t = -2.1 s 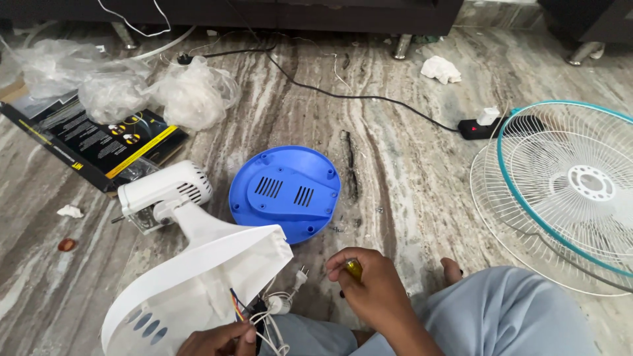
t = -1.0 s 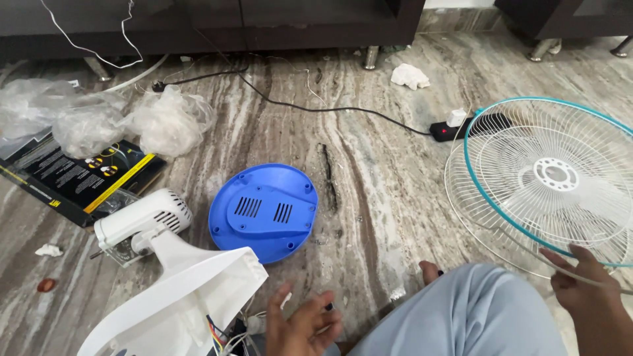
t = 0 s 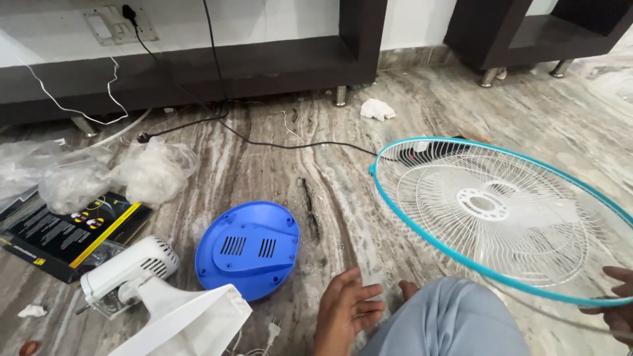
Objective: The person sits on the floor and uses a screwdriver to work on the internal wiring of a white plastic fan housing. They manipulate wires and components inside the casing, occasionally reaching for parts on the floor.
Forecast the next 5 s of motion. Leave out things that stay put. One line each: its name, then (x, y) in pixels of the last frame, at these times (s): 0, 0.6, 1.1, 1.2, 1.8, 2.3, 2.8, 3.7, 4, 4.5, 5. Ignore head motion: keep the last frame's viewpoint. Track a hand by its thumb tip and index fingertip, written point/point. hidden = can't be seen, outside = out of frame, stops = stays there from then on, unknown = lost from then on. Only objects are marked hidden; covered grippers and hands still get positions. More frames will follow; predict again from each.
teal-rimmed fan grille: (484, 205) (527, 204) (560, 192) (578, 193) (497, 235) (360, 183) (344, 171) (338, 166) (338, 167) (345, 180) (346, 178)
yellow screwdriver: hidden hidden hidden hidden hidden hidden (394, 209) (364, 216) (350, 232) (354, 238) (481, 292)
blue fan base plate: (247, 250) (247, 250) (247, 250) (247, 250) (247, 250) (247, 250) (247, 250) (247, 244) (248, 244) (240, 245) (254, 237)
grey power cable: (549, 316) (572, 306) (592, 297) (589, 282) (619, 240) outside stops
left hand: (354, 279)/(357, 271) (465, 219)/(485, 226) (521, 246)/(488, 227) (505, 231)/(480, 214) (512, 144)/(501, 145) (508, 213)/(498, 186) (317, 268)/(308, 255) (301, 291)/(284, 259) (300, 291)/(285, 265) (303, 284)/(276, 259) (378, 261)/(373, 254)
right hand: (606, 278)/(598, 279) (514, 253)/(508, 253) (491, 253)/(484, 252) (494, 253)/(486, 252) (557, 262)/(545, 259) (469, 214)/(448, 215) (380, 205)/(378, 211) (361, 220)/(360, 199) (350, 240)/(345, 215) (361, 249)/(350, 233) (456, 292)/(456, 291)

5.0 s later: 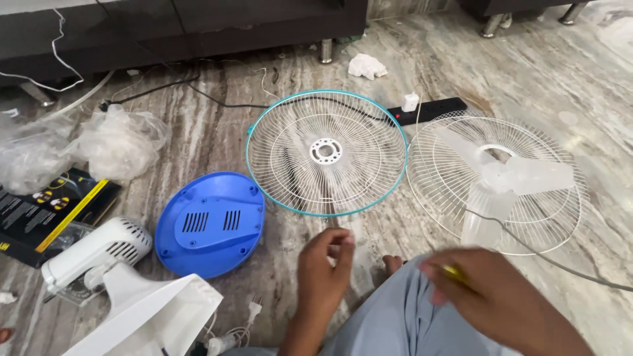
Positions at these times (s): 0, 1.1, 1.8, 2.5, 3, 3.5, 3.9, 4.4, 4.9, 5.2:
yellow screwdriver: (454, 272) (603, 292) (543, 272) (440, 245) (409, 211) (401, 214) (415, 203) (525, 223) (488, 216) (418, 213)
white plastic ring nut: hidden (508, 281) (508, 281) (427, 230) (382, 201) (374, 204) stops
black round blade cap: hidden (496, 282) (496, 282) (431, 240) (394, 216) (378, 222) stops
left hand: (350, 241)/(346, 234) (459, 195)/(407, 161) (437, 181)/(384, 154) (359, 201)/(316, 181) (337, 215)/(319, 209) (301, 200)/(314, 203) (320, 206)/(321, 208) (422, 203)/(397, 181) (407, 194)/(376, 168) (345, 208)/(317, 184)
right hand: (428, 273)/(429, 270) (587, 267)/(589, 255) (530, 269)/(520, 264) (433, 253)/(433, 239) (402, 220)/(397, 198) (392, 220)/(386, 207) (410, 211)/(405, 205) (509, 220)/(510, 200) (476, 214)/(472, 194) (406, 211)/(394, 202)

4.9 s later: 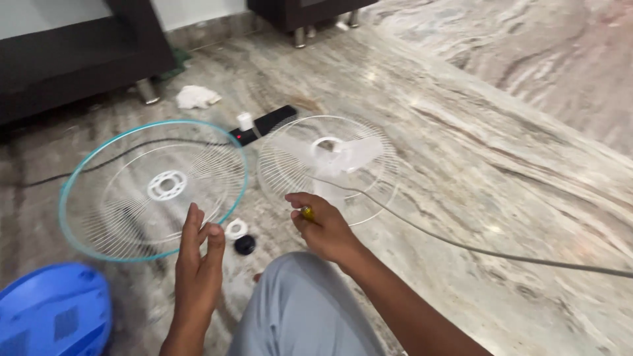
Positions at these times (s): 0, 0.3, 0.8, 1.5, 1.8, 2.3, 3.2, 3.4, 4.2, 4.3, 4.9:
yellow screwdriver: (307, 213) (235, 240) (106, 298) (87, 347) outside outside outside outside outside outside outside
left hand: (218, 226)/(192, 208) (153, 269)/(126, 252) outside/(33, 343) outside outside outside outside outside outside outside outside
right hand: (295, 215)/(289, 198) (220, 243)/(210, 238) (62, 281)/(96, 293) outside/(63, 328) outside/(50, 344) outside outside outside outside outside outside

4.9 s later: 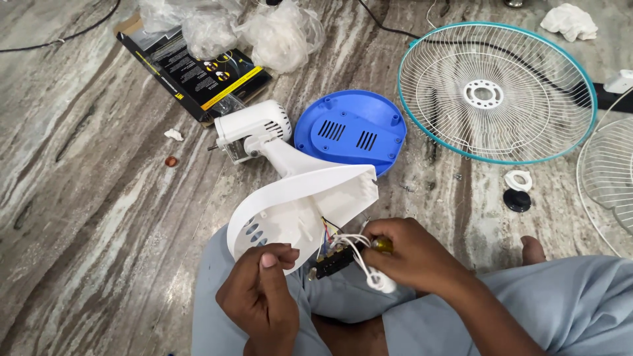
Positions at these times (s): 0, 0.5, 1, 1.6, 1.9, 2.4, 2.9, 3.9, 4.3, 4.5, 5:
yellow screwdriver: (382, 245) (379, 245) (393, 234) (365, 240) (367, 241) (398, 254) (394, 241) (476, 164) (491, 163) (486, 163) (466, 167)
white cylindrical capacitor: (381, 282) (386, 282) (361, 241) (353, 249) (350, 253) (385, 279) (378, 266) (325, 253) (330, 245) (332, 245) (327, 248)
black switch block with wires: (334, 262) (332, 258) (334, 252) (340, 242) (341, 243) (348, 250) (340, 244) (336, 250) stops
left hand: (265, 250)/(282, 245) (262, 252)/(281, 248) (268, 252)/(284, 249) (330, 253)/(334, 251) (332, 249)/(334, 249) (307, 243)/(312, 238) (319, 249)/(325, 241) (317, 242)/(309, 235) (324, 238)/(314, 229) (325, 240)/(313, 231) (314, 238)/(304, 236)
right hand: (366, 257)/(366, 251) (365, 256)/(363, 254) (374, 247)/(370, 224) (354, 262)/(348, 235) (349, 269)/(350, 241) (369, 290)/(360, 236) (368, 249)/(359, 250) (465, 177)/(460, 168) (478, 174)/(482, 173) (472, 176)/(482, 170) (454, 180)/(472, 165)

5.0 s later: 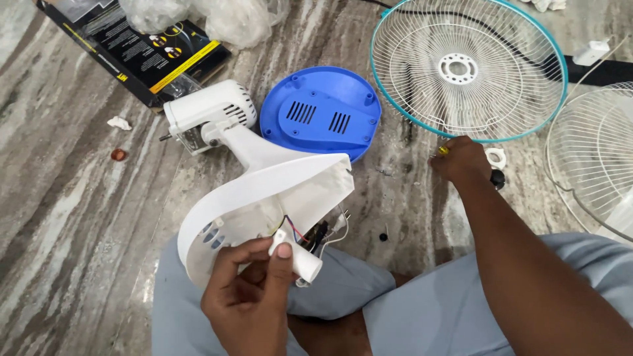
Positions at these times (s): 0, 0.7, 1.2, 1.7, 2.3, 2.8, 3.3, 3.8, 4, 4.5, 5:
yellow screwdriver: (443, 150) (431, 178) (340, 216) (317, 214) (310, 211) stops
white cylindrical capacitor: (298, 258) (293, 217) (277, 210) (263, 210) hidden hidden hidden hidden hidden hidden hidden
left hand: (282, 248)/(270, 245) (284, 229)/(264, 238) (272, 221)/(250, 214) (264, 222)/(248, 206) (268, 220)/(254, 203) (269, 218)/(256, 203) (273, 217)/(260, 201) (272, 218)/(259, 202) stops
right hand: (431, 164)/(450, 148) (422, 204)/(428, 196) (295, 228)/(294, 217) (280, 216)/(274, 204) (273, 213)/(271, 203) (273, 210)/(271, 204) (273, 210)/(272, 203) (275, 209)/(275, 201) (274, 210)/(276, 203) (279, 206)/(279, 202) (275, 211)/(277, 203)

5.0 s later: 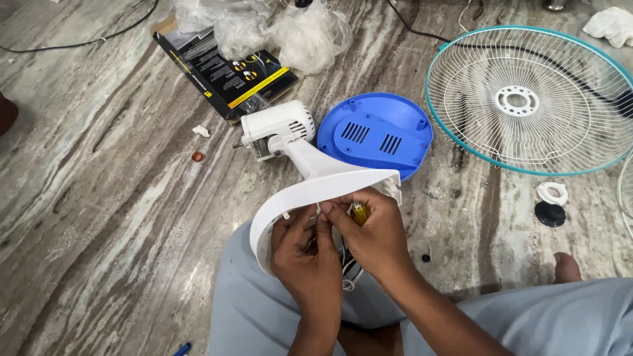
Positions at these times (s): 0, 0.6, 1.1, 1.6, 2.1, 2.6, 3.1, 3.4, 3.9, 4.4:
yellow screwdriver: (359, 212) (358, 209) (360, 211) (371, 221) (379, 221) (373, 225) (363, 231) stops
right hand: (326, 209)/(328, 204) (326, 206)/(323, 205) (322, 210)/(325, 207) (361, 220)/(360, 216) (376, 223)/(381, 206) (368, 228)/(373, 213) (360, 235)/(364, 218) (356, 234)/(365, 219) (357, 238)/(363, 217) (351, 224)/(367, 222)

